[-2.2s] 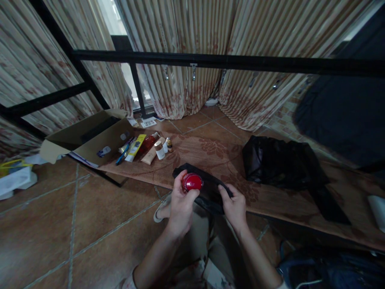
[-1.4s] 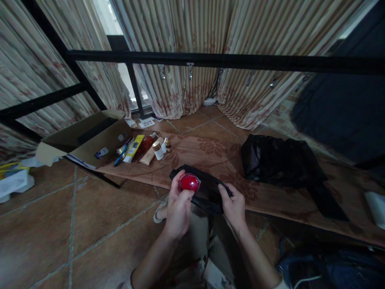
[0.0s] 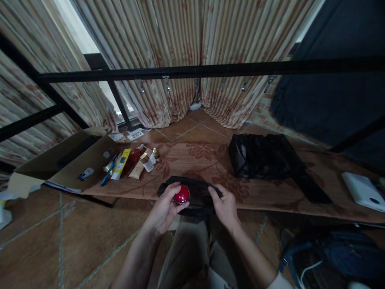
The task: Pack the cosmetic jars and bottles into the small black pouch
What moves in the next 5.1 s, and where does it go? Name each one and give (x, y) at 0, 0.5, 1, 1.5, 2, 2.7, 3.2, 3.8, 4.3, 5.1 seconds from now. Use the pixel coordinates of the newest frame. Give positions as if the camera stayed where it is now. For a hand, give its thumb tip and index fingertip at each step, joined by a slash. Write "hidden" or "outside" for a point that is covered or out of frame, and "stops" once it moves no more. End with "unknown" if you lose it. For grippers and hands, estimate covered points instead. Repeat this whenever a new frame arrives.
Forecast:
round jar with red lid: (182, 194) (179, 190) (188, 183) (197, 177) (205, 172) hidden hidden hidden hidden hidden
small black pouch: (196, 197) (193, 195) (192, 194) (189, 189) (208, 177) (215, 174) stops
beige cosmetic tube: (138, 169) (138, 169) (138, 169) (138, 169) (138, 169) (138, 169) (138, 169) (138, 169) (139, 160) (148, 176)
left hand: (180, 189)/(181, 183) (189, 192)/(186, 184) (187, 197)/(189, 188) (186, 196)/(170, 188) (197, 181)/(196, 167) (211, 176)/(202, 166) (190, 189)/(187, 180) (140, 178)/(132, 172) (139, 172)/(130, 165) (151, 189)/(147, 184)
right hand: (210, 188)/(207, 188) (209, 188)/(205, 189) (207, 189)/(203, 190) (206, 186)/(203, 186) (223, 181)/(220, 181) (228, 179)/(227, 177) (226, 182)/(220, 173) (222, 183)/(222, 175) (220, 182)/(220, 176) (221, 181)/(218, 173)

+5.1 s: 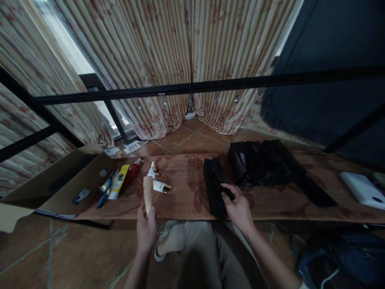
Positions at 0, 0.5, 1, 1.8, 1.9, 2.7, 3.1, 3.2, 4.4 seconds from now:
beige cosmetic tube: (148, 193) (174, 187) (184, 190) stops
white bottle with silver cap: (152, 170) (152, 170) (152, 170) (170, 174) (175, 176) (172, 178) stops
small dark and gold bottle: (156, 170) (156, 170) (156, 170) (172, 178) (177, 182) stops
left hand: (153, 208)/(147, 202) (173, 200)/(167, 191) (165, 177)/(150, 173) (179, 181)/(178, 177) (183, 184)/(181, 179) (180, 181)/(174, 173) (222, 200)/(219, 190) (219, 200)/(216, 192) (208, 203)/(210, 191)
right hand: (225, 193)/(221, 185) (225, 192)/(222, 186) (225, 190)/(224, 185) (223, 189)/(222, 186) (223, 189)/(221, 186) (225, 188)/(222, 183) (230, 189)/(225, 186) (231, 192)/(226, 187) (236, 199)/(231, 191)

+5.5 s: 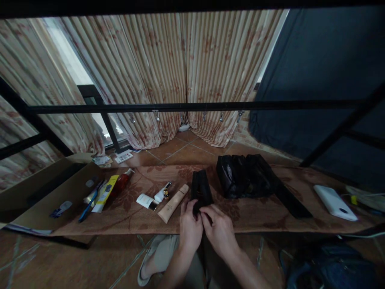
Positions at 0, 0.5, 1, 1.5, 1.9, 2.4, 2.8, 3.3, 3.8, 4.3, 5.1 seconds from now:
small dark and gold bottle: (166, 194) (166, 194) (166, 194) (166, 194) (166, 194) (166, 194) (165, 193) (174, 189) (193, 194) (198, 196) hidden
left hand: (197, 214)/(199, 201) (194, 218)/(197, 204) (193, 221)/(194, 206) (189, 217)/(190, 204) (188, 218)/(186, 208) (166, 205)/(162, 198) (169, 192)/(166, 189) (169, 188)/(169, 185) (186, 194)/(185, 188) (194, 193)/(191, 190) (203, 205)/(211, 203)
right hand: (205, 214)/(197, 212) (202, 215)/(200, 206) (202, 218)/(200, 216) (201, 226)/(196, 221) (202, 227)/(197, 220) (203, 227)/(198, 220) (203, 226)/(197, 219) (203, 225)/(197, 219) (203, 225)/(197, 220) (204, 225)/(198, 219) (206, 233)/(199, 222)

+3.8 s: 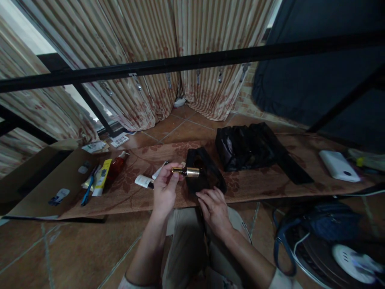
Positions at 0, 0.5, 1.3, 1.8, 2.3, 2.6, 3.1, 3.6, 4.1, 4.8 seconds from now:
left hand: (180, 172)/(179, 166) (189, 170)/(185, 167) (201, 181)/(209, 178) (204, 179)/(210, 176) (207, 177)/(209, 178) (207, 174)/(210, 171) (189, 185)/(191, 178) (165, 197)/(163, 189) (154, 194)/(150, 188) (163, 176)/(161, 169)
right hand: (201, 200)/(195, 195) (202, 200)/(195, 195) (205, 206)/(197, 198) (204, 207)/(197, 199) (215, 202)/(206, 197) (221, 192)/(215, 186) (213, 187)/(216, 177) (215, 191)/(216, 183) (223, 192)/(222, 187) (227, 191)/(224, 188)

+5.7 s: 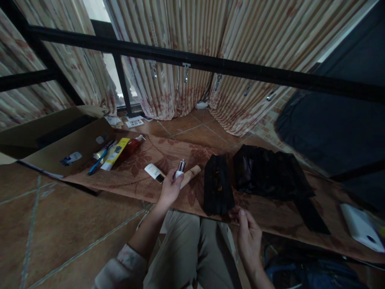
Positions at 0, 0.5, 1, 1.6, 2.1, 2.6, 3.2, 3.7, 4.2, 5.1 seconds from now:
white bottle with silver cap: (180, 171) (181, 189) (180, 196) (195, 223) (208, 240) (215, 264) outside outside outside (224, 279)
left hand: (183, 175)/(182, 172) (179, 183)/(186, 181) (177, 187)/(187, 188) (189, 212)/(198, 216) (204, 228)/(218, 231) (222, 261)/(232, 245) outside/(242, 266) outside outside/(220, 288) outside/(238, 276)
right hand: (242, 212)/(233, 209) (243, 215)/(234, 212) (240, 223)/(232, 218) (212, 248)/(217, 227) (216, 272)/(223, 243) (257, 273)/(242, 242) (253, 282)/(225, 250) outside outside (230, 277)/(219, 260)

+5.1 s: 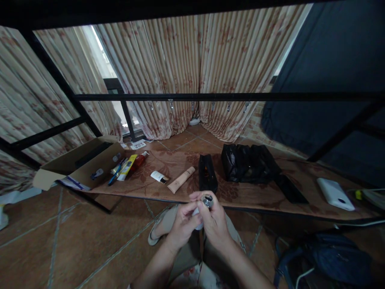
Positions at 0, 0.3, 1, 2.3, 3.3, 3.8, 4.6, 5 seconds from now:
left hand: (205, 215)/(210, 210) (208, 213)/(207, 198) (202, 210)/(205, 207) (210, 218)/(212, 209) (202, 215)/(208, 213) (199, 213)/(207, 216) (201, 212)/(210, 219) (201, 211)/(208, 220)
right hand: (200, 202)/(196, 199) (206, 200)/(203, 195) (214, 193)/(208, 204) (212, 190)/(203, 197) (211, 193)/(200, 190) (207, 195)/(206, 194) (207, 193)/(207, 195) (205, 193)/(204, 191)

